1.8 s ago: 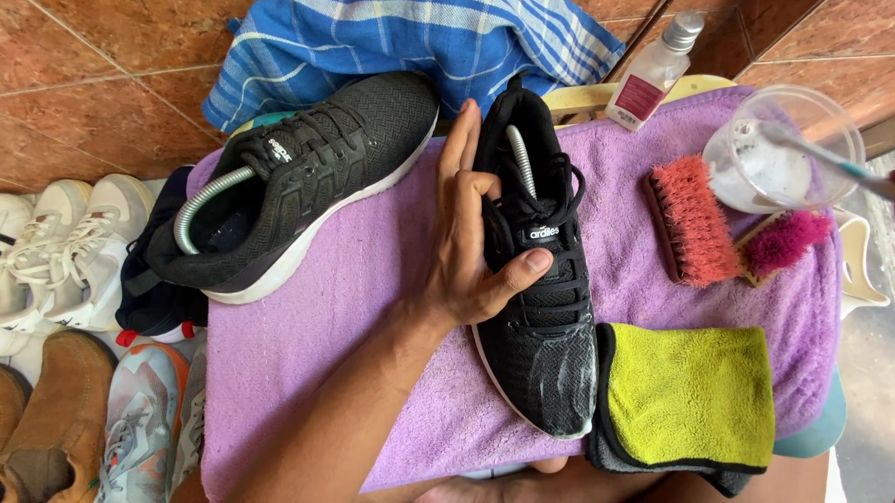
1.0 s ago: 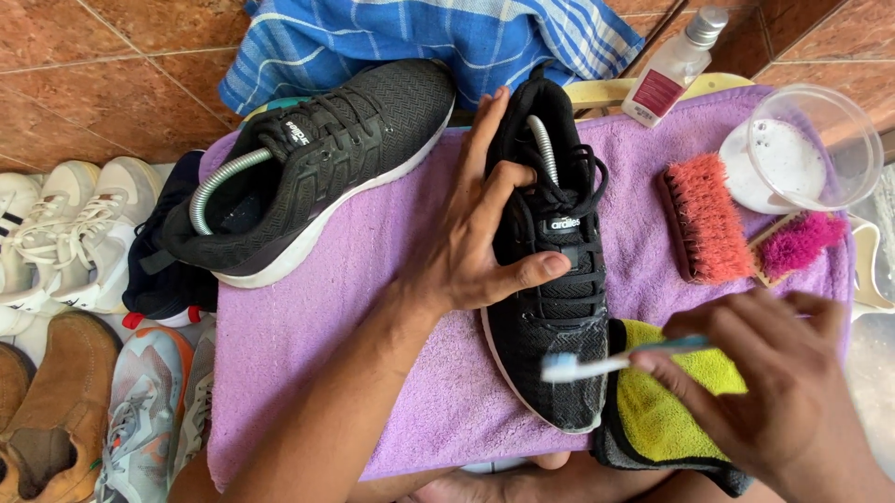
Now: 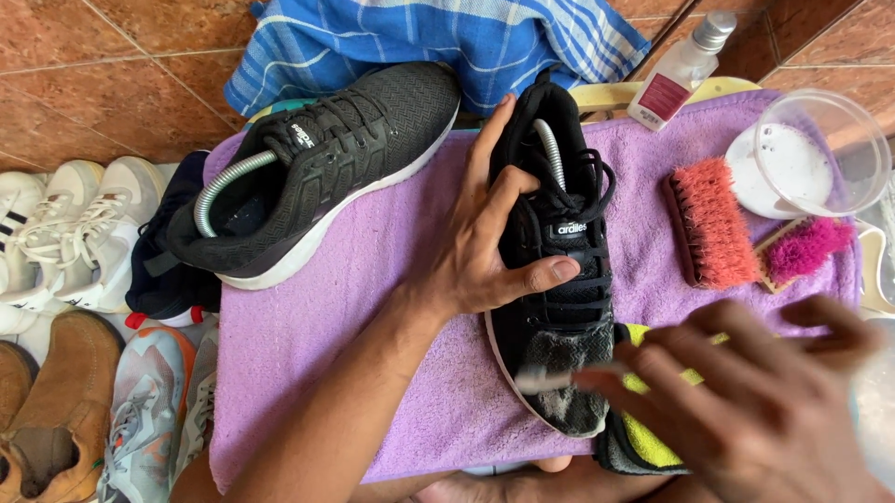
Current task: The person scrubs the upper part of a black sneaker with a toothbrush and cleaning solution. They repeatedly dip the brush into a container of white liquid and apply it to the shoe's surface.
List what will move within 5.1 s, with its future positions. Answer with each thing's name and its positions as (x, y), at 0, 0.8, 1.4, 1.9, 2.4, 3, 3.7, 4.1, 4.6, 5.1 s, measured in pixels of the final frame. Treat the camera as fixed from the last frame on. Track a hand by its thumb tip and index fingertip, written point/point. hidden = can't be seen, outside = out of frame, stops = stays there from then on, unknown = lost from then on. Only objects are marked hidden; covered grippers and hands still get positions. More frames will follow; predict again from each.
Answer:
white and teal toothbrush: (622, 369) (668, 368) (677, 363) (691, 333) (676, 349) (671, 364) (670, 382) (678, 361) (700, 320) (663, 353)
right hand: (573, 367)/(643, 374) (629, 380)/(674, 365) (662, 397)/(668, 367) (672, 344)/(688, 333) (642, 369)/(676, 343) (657, 386)/(663, 364) (645, 410)/(661, 382) (662, 384)/(672, 361) (682, 329)/(703, 313) (622, 368)/(664, 342)

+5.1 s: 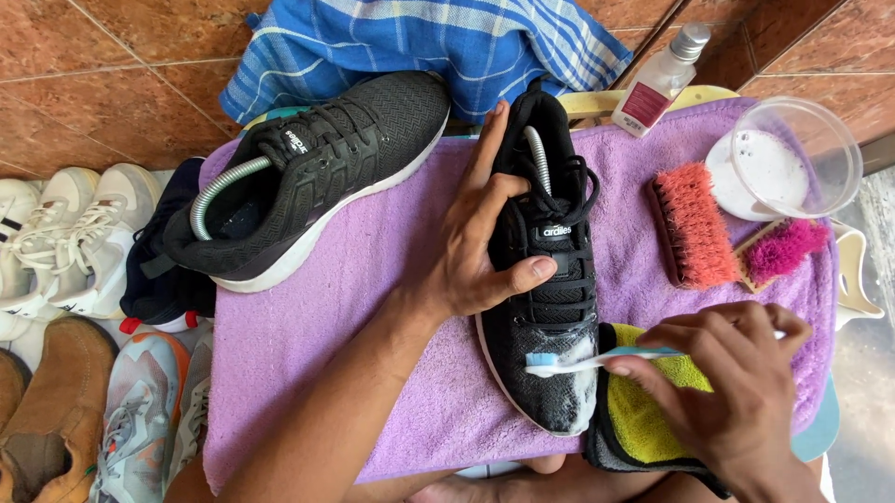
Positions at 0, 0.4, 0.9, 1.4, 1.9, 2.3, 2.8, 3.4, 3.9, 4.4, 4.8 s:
white and teal toothbrush: (647, 352) (668, 342) (714, 346) (687, 348) (679, 349) (640, 376) (673, 367) (650, 376) (665, 363) (661, 369) (655, 386)
right hand: (608, 367)/(649, 341) (629, 345)/(669, 342) (682, 336)/(717, 336) (646, 334)/(692, 340) (639, 352)/(675, 349) (614, 390)/(637, 380) (651, 379)/(663, 369) (629, 393)/(638, 378) (644, 377)/(658, 364) (639, 385)/(647, 370) (633, 404)/(648, 394)

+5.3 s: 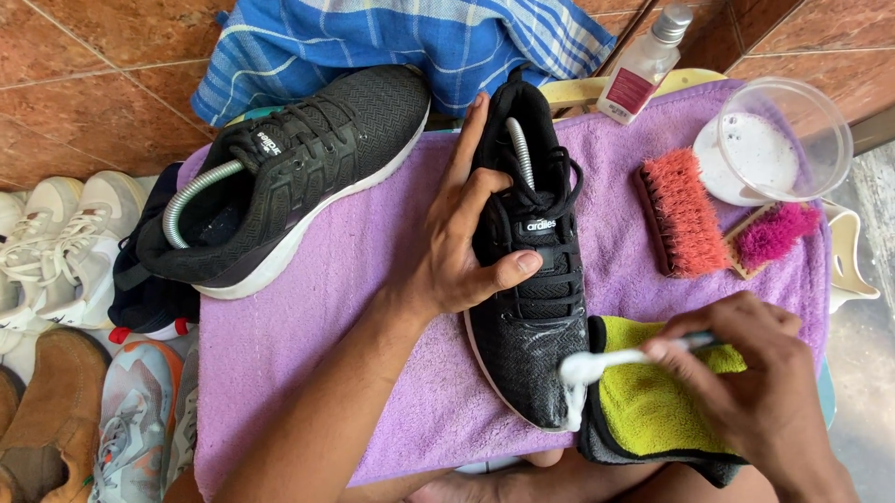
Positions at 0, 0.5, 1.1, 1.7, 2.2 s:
white and teal toothbrush: (667, 347) (647, 387) (630, 379) (690, 357) (821, 172)
right hand: (646, 356)/(657, 349) (625, 402)/(635, 395) (607, 395)/(618, 380) (677, 364)/(671, 356) (856, 171)/(838, 162)

